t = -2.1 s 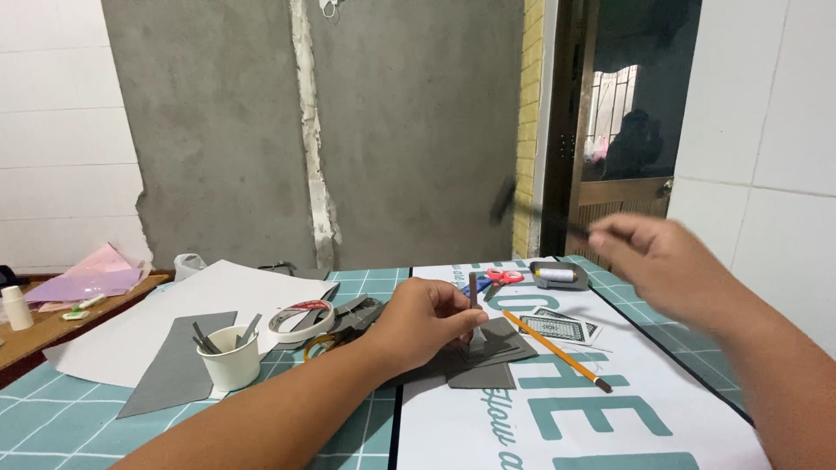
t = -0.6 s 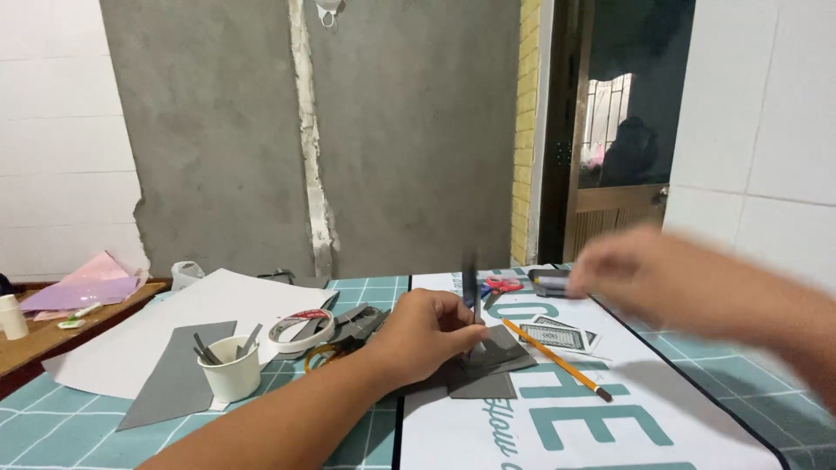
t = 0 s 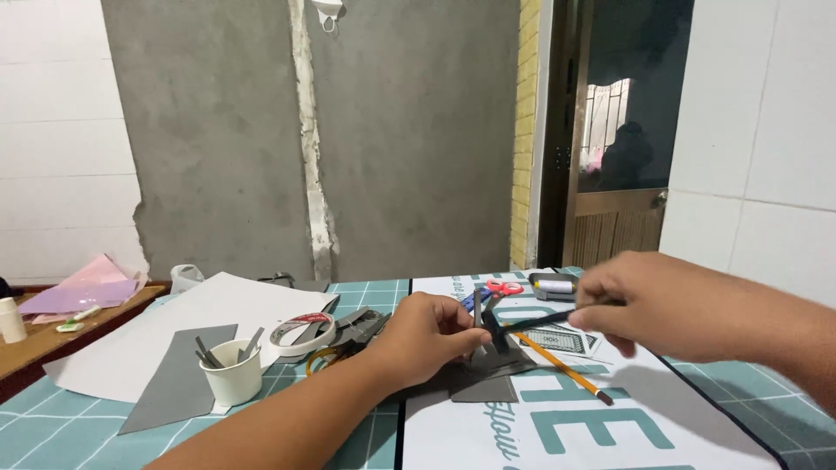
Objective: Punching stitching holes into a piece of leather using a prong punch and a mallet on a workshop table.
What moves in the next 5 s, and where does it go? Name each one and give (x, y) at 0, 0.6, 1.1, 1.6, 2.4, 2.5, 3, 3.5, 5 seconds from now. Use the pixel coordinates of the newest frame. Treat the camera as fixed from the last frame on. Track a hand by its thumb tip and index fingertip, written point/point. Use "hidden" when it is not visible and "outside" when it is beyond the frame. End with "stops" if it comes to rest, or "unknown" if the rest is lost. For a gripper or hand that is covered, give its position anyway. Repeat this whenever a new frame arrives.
small black mallet: (542, 320) (535, 288) (601, 91) (626, 85) (670, 74) (672, 74) (682, 72) (692, 70) hidden
right hand: (569, 318)/(611, 345) (567, 296)/(589, 325) (653, 178)/(607, 201) (682, 117)/(650, 141) (668, 119)/(647, 155) (600, 285)/(584, 322) (634, 244)/(613, 230) (670, 128)/(654, 159) (700, 203)/(669, 189)

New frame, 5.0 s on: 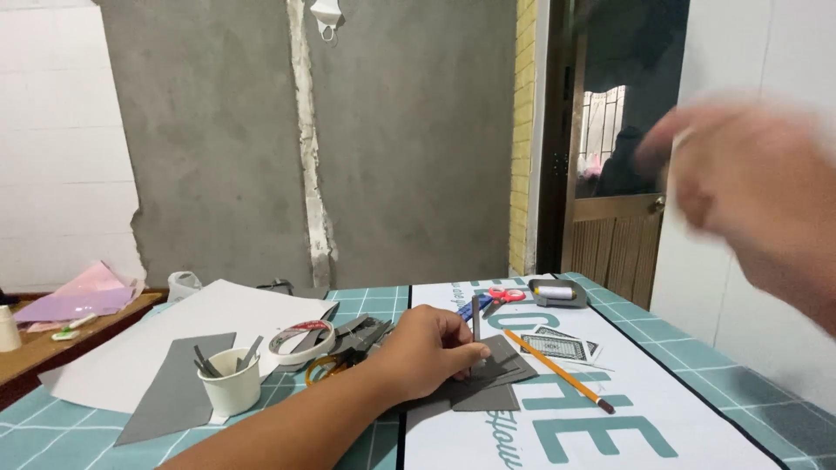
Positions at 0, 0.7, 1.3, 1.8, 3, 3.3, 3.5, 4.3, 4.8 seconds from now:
small black mallet: hidden hidden (537, 233) (706, 67) (634, 71) (617, 72) hidden hidden hidden
right hand: (696, 212)/(665, 198) (598, 281)/(574, 315) (583, 252)/(575, 301) (683, 118)/(663, 164) (646, 240)/(602, 248) (674, 186)/(645, 172) (642, 248)/(595, 267) (692, 138)/(658, 155) (671, 172)/(643, 163)

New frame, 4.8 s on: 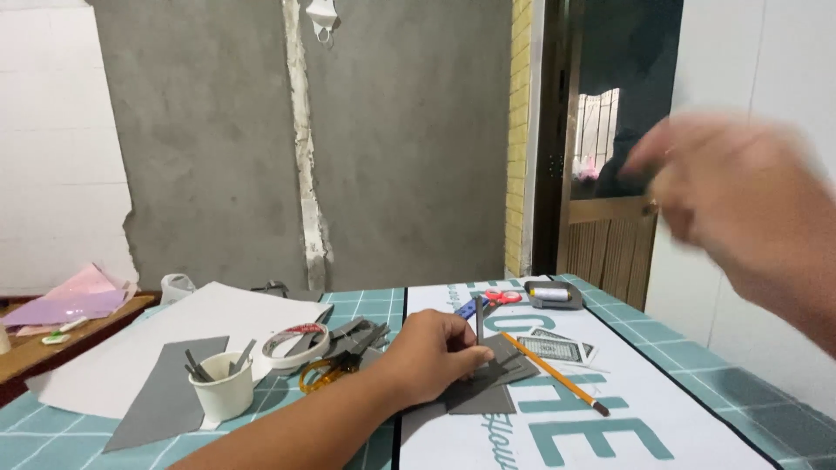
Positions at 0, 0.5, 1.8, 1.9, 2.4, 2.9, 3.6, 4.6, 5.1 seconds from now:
small black mallet: hidden hidden hidden hidden hidden (525, 246) (534, 283) (513, 270) (534, 212)
metal prong punch: (479, 336) (480, 338) (480, 340) (480, 340) (480, 339) (474, 329) (455, 323) (463, 328) (466, 329)
long layered gray leather piece: (478, 376) (478, 376) (478, 376) (478, 376) (478, 376) (475, 372) (449, 370) (463, 370) (465, 371)
left hand: (491, 353)/(465, 365) (492, 356)/(467, 368) (492, 358)/(465, 370) (493, 358)/(465, 370) (493, 358)/(468, 370) (488, 347)/(467, 364) (463, 317)/(456, 334) (474, 330)/(460, 351) (475, 331)/(461, 353)
right hand: (666, 175)/(638, 167) (675, 179)/(637, 177) (614, 279)/(583, 305) (654, 238)/(604, 248) (653, 198)/(618, 190) (555, 269)/(549, 309) (549, 297)/(544, 331) (543, 286)/(540, 326) (622, 144)/(604, 173)

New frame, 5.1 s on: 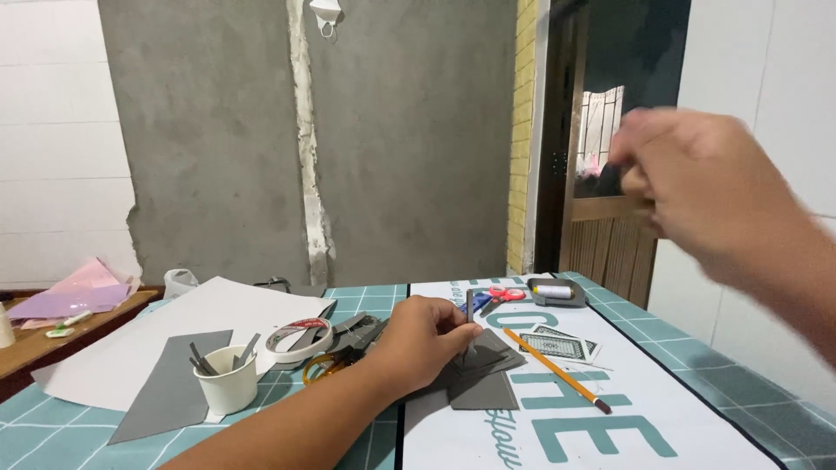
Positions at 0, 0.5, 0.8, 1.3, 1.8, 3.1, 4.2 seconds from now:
small black mallet: (539, 206) (565, 135) (729, 51) (707, 63) hidden hidden (523, 256)
right hand: (629, 137)/(611, 167) (622, 230)/(596, 223) (688, 96)/(660, 138) (677, 112)/(649, 158) (657, 120)/(629, 170) (615, 223)/(597, 222) (583, 259)/(583, 293)

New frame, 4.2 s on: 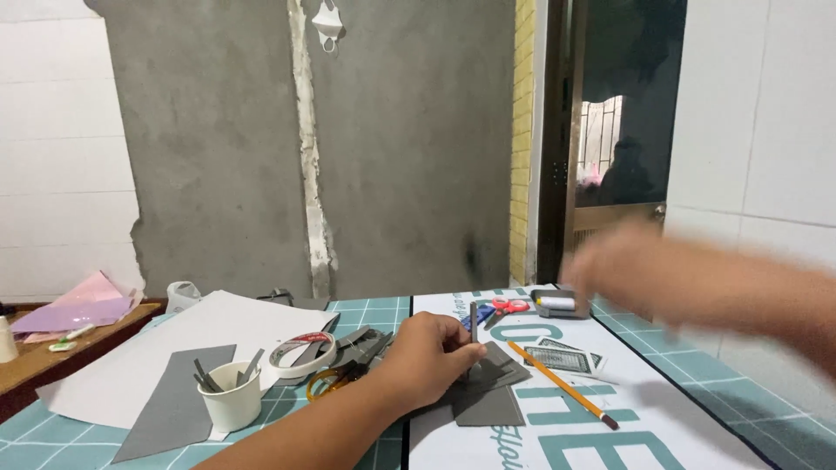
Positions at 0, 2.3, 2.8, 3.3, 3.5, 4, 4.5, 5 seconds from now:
small black mallet: (522, 268) (550, 188) (601, 113) (600, 139) (558, 226) (529, 305) (527, 329) (519, 311)
metal prong punch: (473, 339) (476, 341) (478, 341) (477, 339) (476, 341) (456, 319) stops
long layered gray leather piece: (473, 380) (473, 380) (473, 380) (473, 380) (473, 380) (456, 371) stops
left hand: (485, 347)/(462, 364) (486, 353)/(468, 368) (488, 353)/(466, 369) (487, 352)/(462, 366) (488, 351)/(473, 369) (468, 314)/(462, 331) (467, 312)/(457, 331) (467, 312)/(466, 328)
right hand: (582, 270)/(583, 304) (599, 243)/(589, 274) (634, 234)/(604, 258) (632, 219)/(607, 252) (582, 249)/(580, 280) (553, 311)/(555, 351) (516, 356)/(562, 374) (508, 416)/(547, 366)

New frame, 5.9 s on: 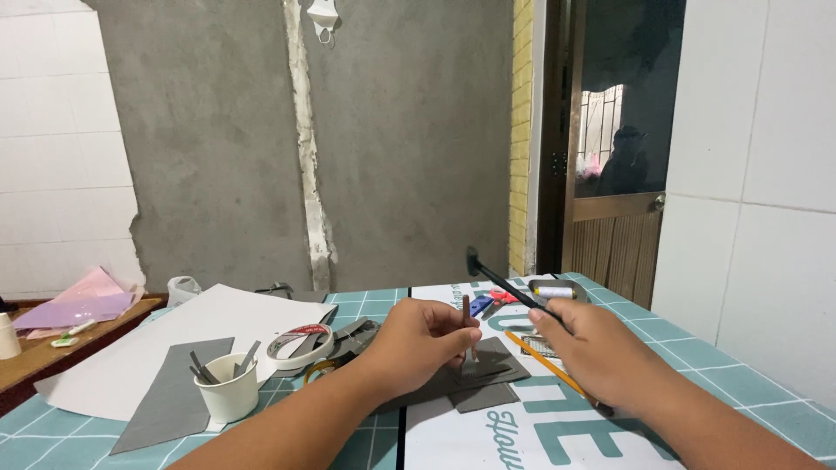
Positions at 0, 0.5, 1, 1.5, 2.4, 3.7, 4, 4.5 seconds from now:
small black mallet: (520, 296) (553, 168) (517, 261) (517, 280) (675, 64) hidden hidden (545, 147)
left hand: (479, 331)/(480, 341) (475, 336)/(463, 353) (477, 337)/(462, 356) (476, 336)/(457, 354) (476, 338)/(452, 352) stops
right hand: (532, 310)/(541, 323) (591, 192)/(576, 230) (563, 252)/(572, 285) (565, 280)/(571, 306) (602, 171)/(600, 212) (596, 213)/(582, 254) (610, 222)/(582, 224) (584, 204)/(577, 232)

